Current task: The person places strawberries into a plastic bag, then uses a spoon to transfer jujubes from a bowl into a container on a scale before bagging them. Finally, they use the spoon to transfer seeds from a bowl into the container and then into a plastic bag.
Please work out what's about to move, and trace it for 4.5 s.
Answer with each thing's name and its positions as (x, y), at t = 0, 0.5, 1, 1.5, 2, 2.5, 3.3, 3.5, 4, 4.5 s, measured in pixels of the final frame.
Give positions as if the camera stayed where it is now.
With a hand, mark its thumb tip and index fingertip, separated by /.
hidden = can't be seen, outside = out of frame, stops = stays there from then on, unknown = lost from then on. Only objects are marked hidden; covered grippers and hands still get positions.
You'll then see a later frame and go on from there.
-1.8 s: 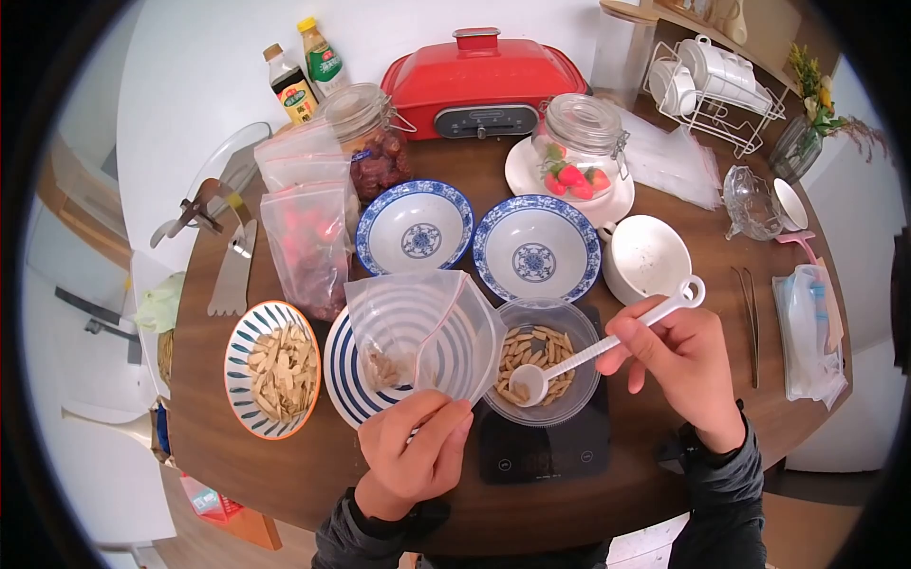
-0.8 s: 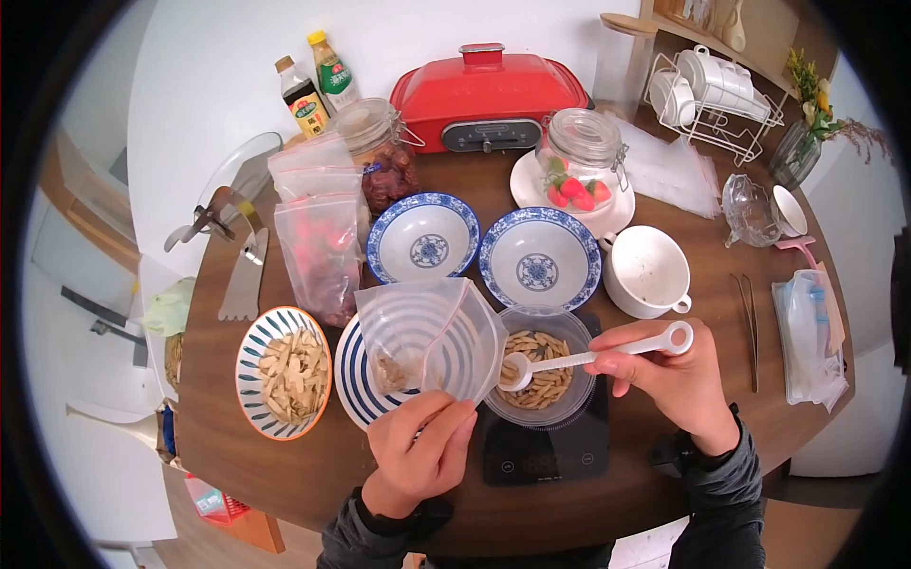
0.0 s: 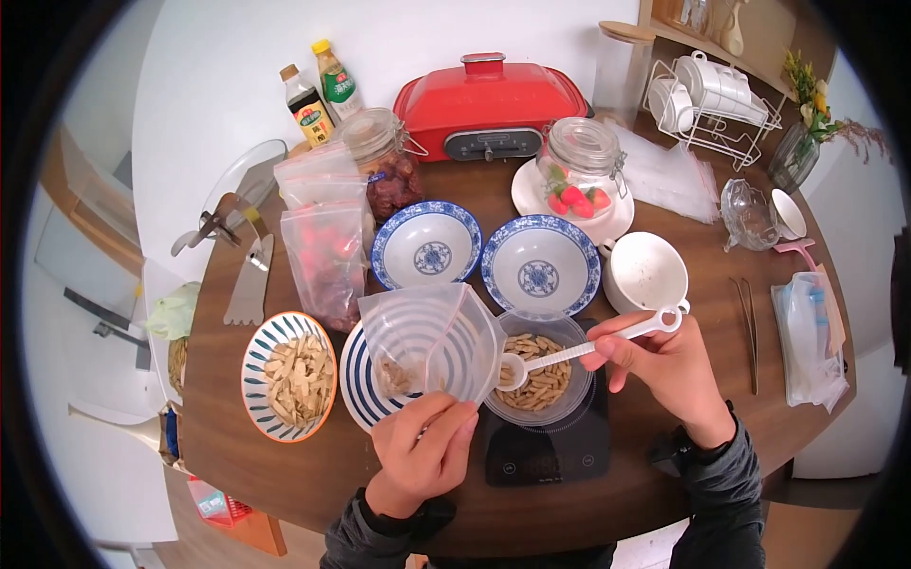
white long-handled measuring spoon: (584, 349) (614, 351) (665, 383) (652, 358) (608, 377) (616, 358) (602, 344) (600, 345) (598, 348) (629, 361)
right hand: (605, 338)/(594, 332) (666, 358)/(650, 348) (694, 376)/(680, 372) (657, 360)/(659, 354) (610, 386)/(612, 373) (614, 370)/(619, 359) (613, 341)/(606, 331) (613, 341)/(604, 330) (617, 339)/(606, 333) (689, 363)/(670, 354)

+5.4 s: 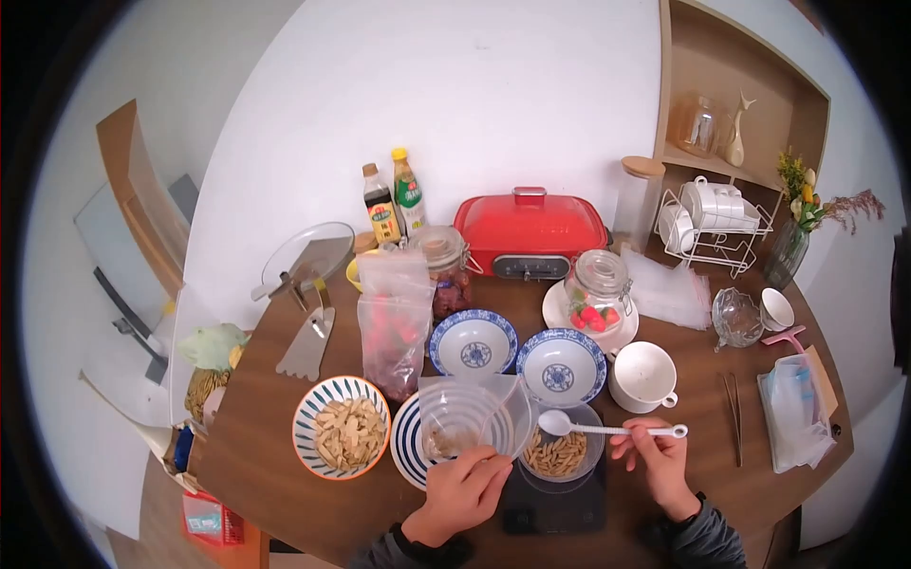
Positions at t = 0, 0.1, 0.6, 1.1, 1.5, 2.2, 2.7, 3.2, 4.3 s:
right hand: (639, 427)/(625, 424) (636, 432)/(622, 426) (623, 455)/(616, 434) (626, 452)/(618, 437) (626, 447)/(616, 434) (611, 460)/(611, 433) stops

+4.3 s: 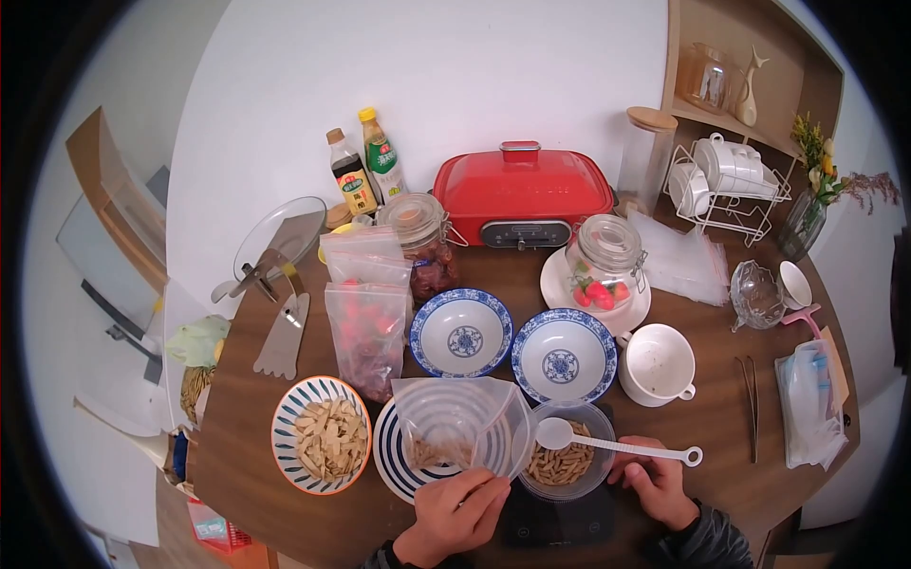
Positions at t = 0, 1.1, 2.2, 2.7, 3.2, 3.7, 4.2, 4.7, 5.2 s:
white long-handled measuring spoon: (616, 445) (616, 444) (616, 444) (616, 445) (616, 445) (616, 444) (615, 446) (630, 437) (598, 466)
right hand: (626, 470)/(622, 442) (623, 466)/(619, 442) (621, 465)/(618, 442) (621, 467)/(617, 443) (619, 470)/(615, 445) (618, 471)/(614, 446) (618, 474)/(622, 443) (644, 451)/(646, 426) (608, 474)/(606, 465)

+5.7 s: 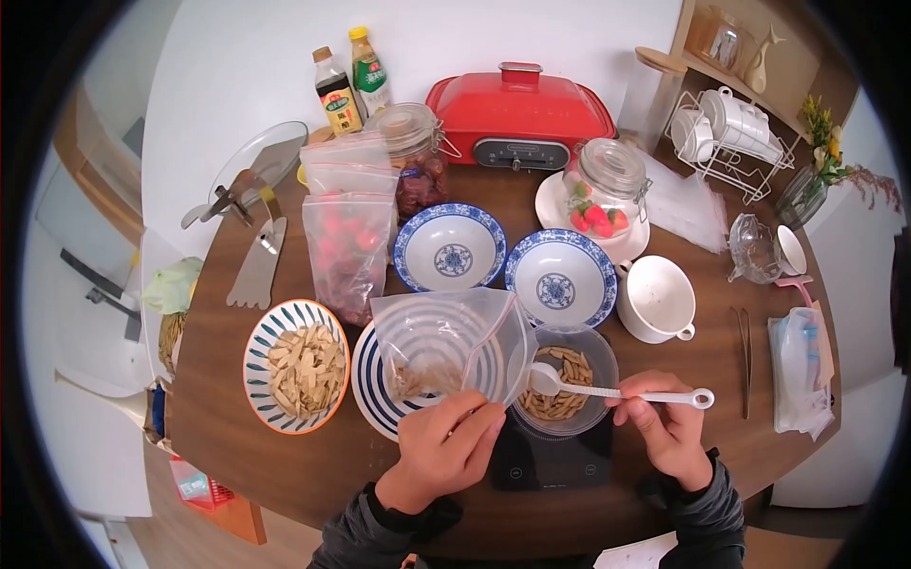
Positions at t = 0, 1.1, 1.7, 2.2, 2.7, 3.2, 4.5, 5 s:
white long-handled measuring spoon: (613, 393) (658, 377) (658, 384) (603, 397) (619, 388) (619, 386) (642, 401) (623, 395)
right hand: (628, 405)/(620, 393) (712, 382)/(701, 368) (669, 414)/(668, 411) (622, 416)/(615, 408) (634, 400)/(630, 394) (641, 394)/(633, 378) (650, 414)/(653, 405) (633, 410)/(633, 402)

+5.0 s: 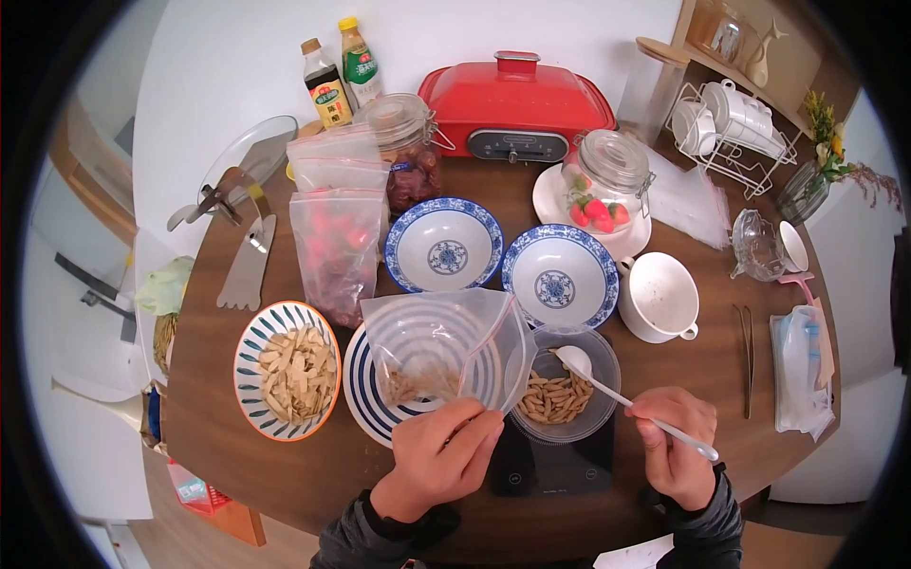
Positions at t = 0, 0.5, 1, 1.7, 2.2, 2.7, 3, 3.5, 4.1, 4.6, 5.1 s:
white long-handled measuring spoon: (626, 403) (623, 403) (625, 371) (636, 413) (606, 431) (604, 433) (599, 417) (625, 416) (628, 401) (620, 396) (620, 392)
right hand: (637, 418)/(637, 411) (632, 416)/(630, 410) (659, 368)/(647, 356) (656, 448)/(651, 438) (610, 451)/(613, 433) (608, 457)/(610, 438) (608, 441)/(610, 422) (638, 427)/(634, 418) (637, 417)/(634, 401) (632, 416)/(632, 397) (633, 406)/(630, 392)

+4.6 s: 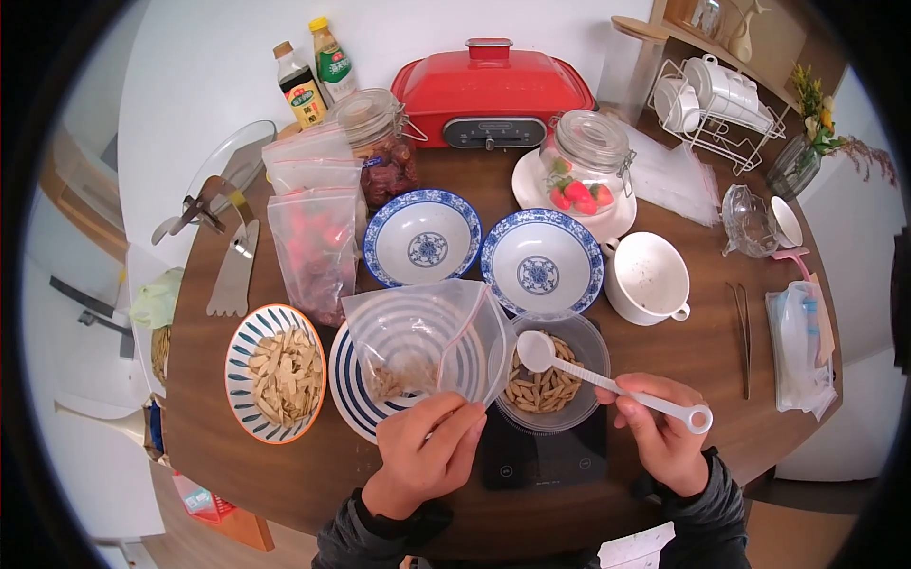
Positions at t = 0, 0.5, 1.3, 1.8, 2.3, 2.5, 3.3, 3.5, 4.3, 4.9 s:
white long-handled measuring spoon: (606, 383) (606, 379) (620, 379) (622, 376) (596, 391) (593, 395) (611, 369) (628, 367) (633, 388) (591, 403)
right hand: (621, 403)/(619, 383) (621, 393)/(618, 379) (629, 388)/(628, 374) (633, 389)/(634, 376) (608, 405)/(608, 392) (603, 412)/(601, 398) (632, 379)/(622, 361) (661, 381)/(651, 363) (660, 410)/(655, 394) (605, 414)/(605, 402)

